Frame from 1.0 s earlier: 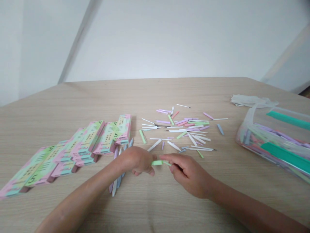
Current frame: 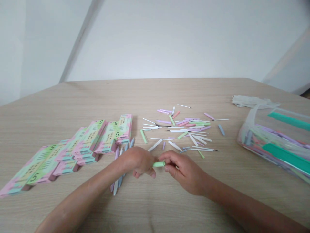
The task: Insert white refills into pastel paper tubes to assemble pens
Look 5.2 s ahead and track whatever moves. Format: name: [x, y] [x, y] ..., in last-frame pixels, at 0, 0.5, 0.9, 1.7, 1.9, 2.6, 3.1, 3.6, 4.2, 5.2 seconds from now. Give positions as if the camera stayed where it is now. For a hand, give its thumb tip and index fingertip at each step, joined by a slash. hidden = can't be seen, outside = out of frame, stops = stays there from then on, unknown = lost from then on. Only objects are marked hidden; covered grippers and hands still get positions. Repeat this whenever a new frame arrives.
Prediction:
green pen barrel: [159, 164] [162, 156] [171, 153] [160, 163] [161, 161] [149, 153] [148, 154] [151, 156] [154, 162] [137, 146]
white pen refill: [202, 150] [202, 150] [202, 150] [202, 150] [202, 150] [202, 150] [189, 151] [172, 152] [158, 162] [144, 141]
left hand: [154, 177]/[145, 178] [158, 171]/[155, 161] [156, 172]/[157, 154] [161, 179]/[156, 170] [161, 174]/[154, 169] [153, 164]/[159, 142] [152, 167]/[158, 143] [154, 173]/[161, 147] [153, 178]/[159, 157] [142, 156]/[145, 143]
right hand: [167, 169]/[160, 163] [166, 158]/[163, 157] [179, 143]/[178, 147] [160, 170]/[160, 164] [161, 170]/[161, 158] [213, 146]/[212, 147] [218, 145]/[217, 146] [192, 151]/[191, 153] [168, 168]/[164, 170] [196, 125]/[194, 126]

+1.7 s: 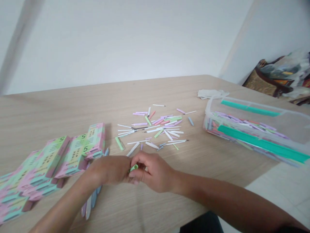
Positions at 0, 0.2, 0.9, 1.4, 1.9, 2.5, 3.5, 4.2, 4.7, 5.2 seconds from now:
green pen barrel: [134, 168] [134, 167] [122, 162] [121, 162] [125, 164] [128, 169] [106, 158] [102, 156] [105, 156] [108, 157]
white pen refill: [175, 142] [175, 142] [175, 142] [162, 148] [145, 155] [131, 168] [117, 150] [113, 150] [116, 150] [118, 151]
left hand: [136, 184]/[132, 177] [136, 180]/[130, 176] [127, 172]/[133, 147] [125, 175]/[132, 149] [127, 181]/[135, 152] [127, 187]/[134, 163] [111, 168]/[117, 153] [108, 166]/[113, 145] [111, 166]/[115, 145] unknown
right hand: [131, 176]/[132, 170] [131, 176]/[132, 164] [184, 138]/[184, 140] [187, 137]/[187, 137] [159, 149]/[159, 151] [136, 172]/[134, 176] [166, 123]/[165, 124] [157, 146]/[159, 143] [156, 146]/[157, 144] [154, 147]/[153, 145]

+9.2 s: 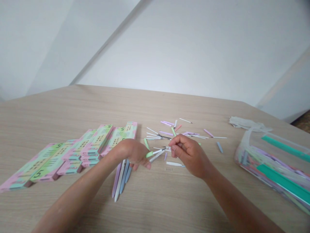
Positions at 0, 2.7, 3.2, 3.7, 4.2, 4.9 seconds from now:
green tapered pen tube: hidden hidden [177, 143] [177, 144] [178, 148] [166, 156]
left hand: [148, 169]/[141, 172] [149, 165]/[141, 170] [149, 166]/[143, 167] [148, 168]/[143, 168] [148, 169]/[142, 172] [151, 174]/[145, 173]
right hand: [173, 147]/[171, 148] [192, 145]/[191, 145] [181, 146]/[179, 144] [182, 147]/[176, 143] [184, 150]/[176, 146] [172, 159]/[166, 157]

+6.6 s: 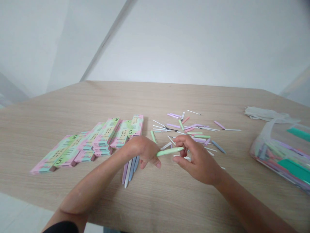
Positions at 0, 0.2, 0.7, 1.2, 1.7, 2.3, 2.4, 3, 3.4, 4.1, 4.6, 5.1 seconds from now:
green pen barrel: [161, 153] [161, 154] [162, 154] [163, 155] [163, 157] [163, 156] [163, 156] [172, 148] [174, 147] [178, 144] [177, 144] [174, 147]
green tapered pen tube: [174, 150] [175, 151] [175, 151] [175, 152] [171, 155] [176, 154] [176, 154] [187, 136] [196, 135] [201, 133] [196, 134] [194, 138]
left hand: [159, 169]/[153, 165] [160, 169]/[154, 165] [160, 170]/[155, 165] [161, 171]/[156, 165] [161, 171]/[156, 166] [161, 172]/[157, 166] [161, 172]/[157, 166] [163, 161]/[168, 147] [171, 177]/[173, 159] [168, 172]/[170, 158] [168, 175]/[166, 164] [167, 177]/[166, 167]
right hand: [175, 156]/[174, 146] [175, 155]/[177, 153] [175, 155]/[177, 154] [176, 157]/[177, 154] [174, 155]/[177, 157] [177, 156]/[179, 158] [177, 156]/[177, 156] [185, 136]/[181, 139] [193, 137]/[188, 137] [195, 135]/[189, 135] [196, 134]/[191, 135] [192, 138]/[187, 139]

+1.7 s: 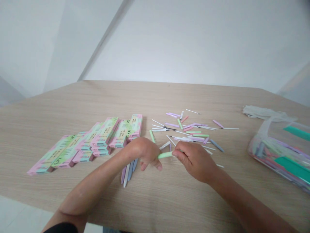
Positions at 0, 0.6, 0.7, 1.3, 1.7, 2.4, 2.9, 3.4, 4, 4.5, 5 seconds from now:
green pen barrel: [162, 156] [162, 156] [162, 156] [171, 147] [173, 146] [178, 143] [176, 143] [174, 146] [182, 130] [144, 149] [142, 154]
green tapered pen tube: [170, 154] [175, 153] [175, 153] [186, 135] [194, 134] [199, 132] [194, 133] [193, 137] [205, 132] [143, 163] [140, 171]
left hand: [160, 171]/[155, 165] [160, 172]/[157, 165] [160, 171]/[156, 165] [162, 160]/[167, 147] [171, 176]/[172, 158] [167, 171]/[169, 158] [167, 174]/[165, 163] [166, 176]/[165, 166] [161, 160]/[161, 149] [151, 147]/[153, 133] [148, 147]/[152, 133]
right hand: [173, 154]/[176, 156] [176, 155]/[178, 157] [176, 155]/[176, 155] [184, 135]/[180, 138] [192, 136]/[187, 136] [194, 134]/[188, 134] [194, 133]/[189, 134] [191, 137]/[186, 138] [195, 135]/[190, 131] [148, 163]/[145, 160] [145, 169]/[140, 160]

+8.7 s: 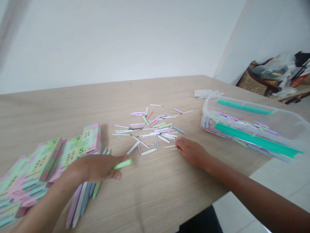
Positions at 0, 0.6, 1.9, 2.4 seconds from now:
small green pen plunger: [174, 149] [151, 159] [141, 156] [134, 160]
right hand: [179, 150]/[178, 151] [156, 158]/[156, 158] [146, 159]/[144, 161] [140, 159]/[137, 161]

